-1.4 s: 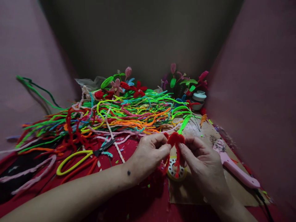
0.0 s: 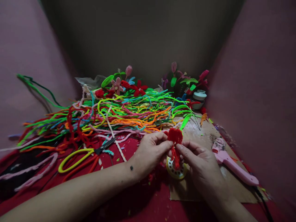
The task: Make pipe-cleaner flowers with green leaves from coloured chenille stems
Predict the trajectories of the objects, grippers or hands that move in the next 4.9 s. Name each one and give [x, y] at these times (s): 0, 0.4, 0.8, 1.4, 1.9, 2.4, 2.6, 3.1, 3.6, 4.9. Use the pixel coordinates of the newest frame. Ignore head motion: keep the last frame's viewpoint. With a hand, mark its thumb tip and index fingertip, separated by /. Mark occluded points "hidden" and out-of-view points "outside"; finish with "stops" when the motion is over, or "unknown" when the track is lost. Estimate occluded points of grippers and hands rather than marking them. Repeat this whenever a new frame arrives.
red pipe-cleaner petal: [175, 136] [176, 138] [174, 138] [172, 145] [173, 147] [177, 143] [180, 141] [173, 136] [170, 147] [169, 148]
left hand: [176, 143]/[174, 149] [176, 144]/[176, 148] [173, 136]/[169, 133] [168, 140]/[170, 143] [170, 143]/[173, 144] [167, 146]/[172, 137] [171, 144]/[172, 137] [161, 143]/[169, 137] [157, 154]/[168, 148] [161, 148]/[161, 149]
right hand: [177, 145]/[176, 148] [173, 147]/[173, 147] [172, 147]/[176, 150] [174, 152]/[175, 149] [176, 151]/[180, 154] [183, 151]/[183, 151] [192, 152]/[189, 148] [186, 149]/[181, 144] [185, 155]/[180, 152] [185, 156]/[177, 150]

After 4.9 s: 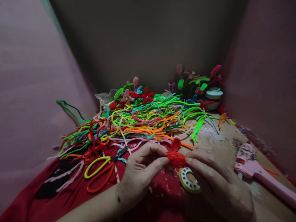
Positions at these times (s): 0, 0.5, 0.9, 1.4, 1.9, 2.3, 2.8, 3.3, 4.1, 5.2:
red pipe-cleaner petal: [176, 160] [174, 159] [174, 159] [174, 160] [174, 160] [173, 160] [175, 161] [174, 161] [175, 162] [193, 133]
left hand: [168, 160]/[168, 161] [169, 159]/[166, 159] [168, 158]/[165, 159] [167, 160]/[165, 160] [167, 160]/[166, 163] [166, 161]/[165, 161] [167, 161]/[168, 160] [167, 161]/[168, 160] [167, 159]/[171, 155] [163, 145]/[164, 151]
right hand: [196, 170]/[184, 162] [192, 168]/[181, 161] [192, 168]/[181, 162] [190, 169]/[181, 162] [190, 165]/[182, 165] [189, 164]/[182, 165] [191, 163]/[183, 166] [190, 164]/[183, 166] [191, 165]/[189, 165] [193, 143]/[197, 141]

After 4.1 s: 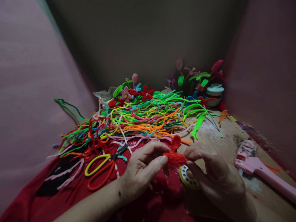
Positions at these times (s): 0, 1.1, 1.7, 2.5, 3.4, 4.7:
red pipe-cleaner petal: [175, 159] [193, 130] [198, 128] [199, 130] [193, 128] [189, 128]
red pipe-cleaner petal: [176, 142] [176, 142] [176, 142] [171, 135] [173, 141] [187, 167]
left hand: [167, 157]/[170, 153] [163, 142]/[164, 148] [174, 152]/[171, 152] [169, 147]/[167, 150] [166, 148]/[166, 138] [168, 163]/[176, 159]
right hand: [191, 163]/[189, 163] [193, 140]/[197, 138] [198, 137]/[203, 135] [200, 140]/[202, 134] [192, 139]/[193, 132] [196, 131]/[193, 133]

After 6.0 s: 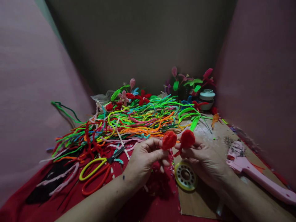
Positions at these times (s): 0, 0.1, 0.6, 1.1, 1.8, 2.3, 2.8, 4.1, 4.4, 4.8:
red pipe-cleaner petal: [187, 139] [187, 141] [183, 144] [176, 145] [171, 154] [174, 164] [173, 162] [176, 149] [177, 150] [181, 153]
red pipe-cleaner petal: [169, 140] [172, 142] [177, 147] [173, 146] [169, 156] [172, 166] [171, 163] [173, 149] [175, 152] [179, 155]
left hand: [170, 151]/[167, 149] [172, 153]/[169, 149] [179, 158]/[173, 156] [176, 157]/[173, 156] [182, 168]/[179, 167] [178, 177]/[169, 172] [176, 172]/[169, 168] [170, 157]/[171, 161] [168, 162]/[173, 166] [173, 163]/[168, 166]
right hand: [182, 150]/[182, 142] [181, 151]/[180, 145] [176, 154]/[173, 144] [175, 152]/[170, 146] [174, 162]/[170, 161] [176, 175]/[177, 182] [174, 170]/[173, 178] [175, 162]/[163, 154] [174, 166]/[164, 159] [176, 170]/[168, 164]

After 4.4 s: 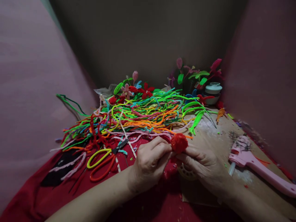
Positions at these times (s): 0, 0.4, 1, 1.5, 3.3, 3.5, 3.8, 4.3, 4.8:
red pipe-cleaner petal: [180, 142] [184, 145] [194, 116] [188, 120] [191, 118] [190, 120] [188, 123] stops
red pipe-cleaner petal: [178, 144] [182, 147] [193, 118] [187, 122] [190, 120] [188, 121] [186, 124] stops
left hand: [171, 153]/[176, 157] [176, 154]/[171, 157] [142, 128]/[144, 130] [149, 139]/[150, 141] [159, 152]/[167, 150] [155, 151]/[169, 146] [159, 153]/[171, 146] [168, 152]/[173, 153] [170, 151]/[171, 162]
right hand: [177, 157]/[167, 151] [178, 161]/[170, 156] [184, 127]/[185, 124] [181, 132]/[180, 130] [185, 130]/[182, 128] [183, 131]/[181, 129] [180, 134]/[179, 130] stops

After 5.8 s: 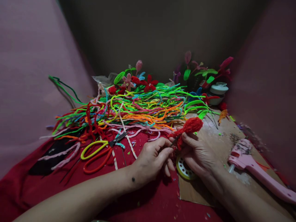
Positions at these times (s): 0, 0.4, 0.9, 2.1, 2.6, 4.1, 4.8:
red pipe-cleaner petal: [194, 125] [194, 126] [191, 126] [187, 128] [186, 126] [196, 118] [189, 120]
red pipe-cleaner petal: [192, 126] [192, 127] [189, 127] [185, 129] [184, 127] [193, 119] [187, 121]
thin dark stem wire: [173, 143] [173, 145] hidden hidden hidden [182, 156] [190, 174]
left hand: [174, 149]/[173, 153] [174, 147]/[174, 155] [172, 150]/[169, 154] [167, 154]/[164, 166] [174, 157]/[170, 170] [187, 142]/[181, 138] [188, 137]/[186, 131]
right hand: [181, 134]/[182, 130] [181, 134]/[182, 132] [180, 135]/[178, 131] [179, 140]/[174, 132] [180, 138]/[173, 134] [192, 128]/[183, 129] [193, 136]/[189, 138]

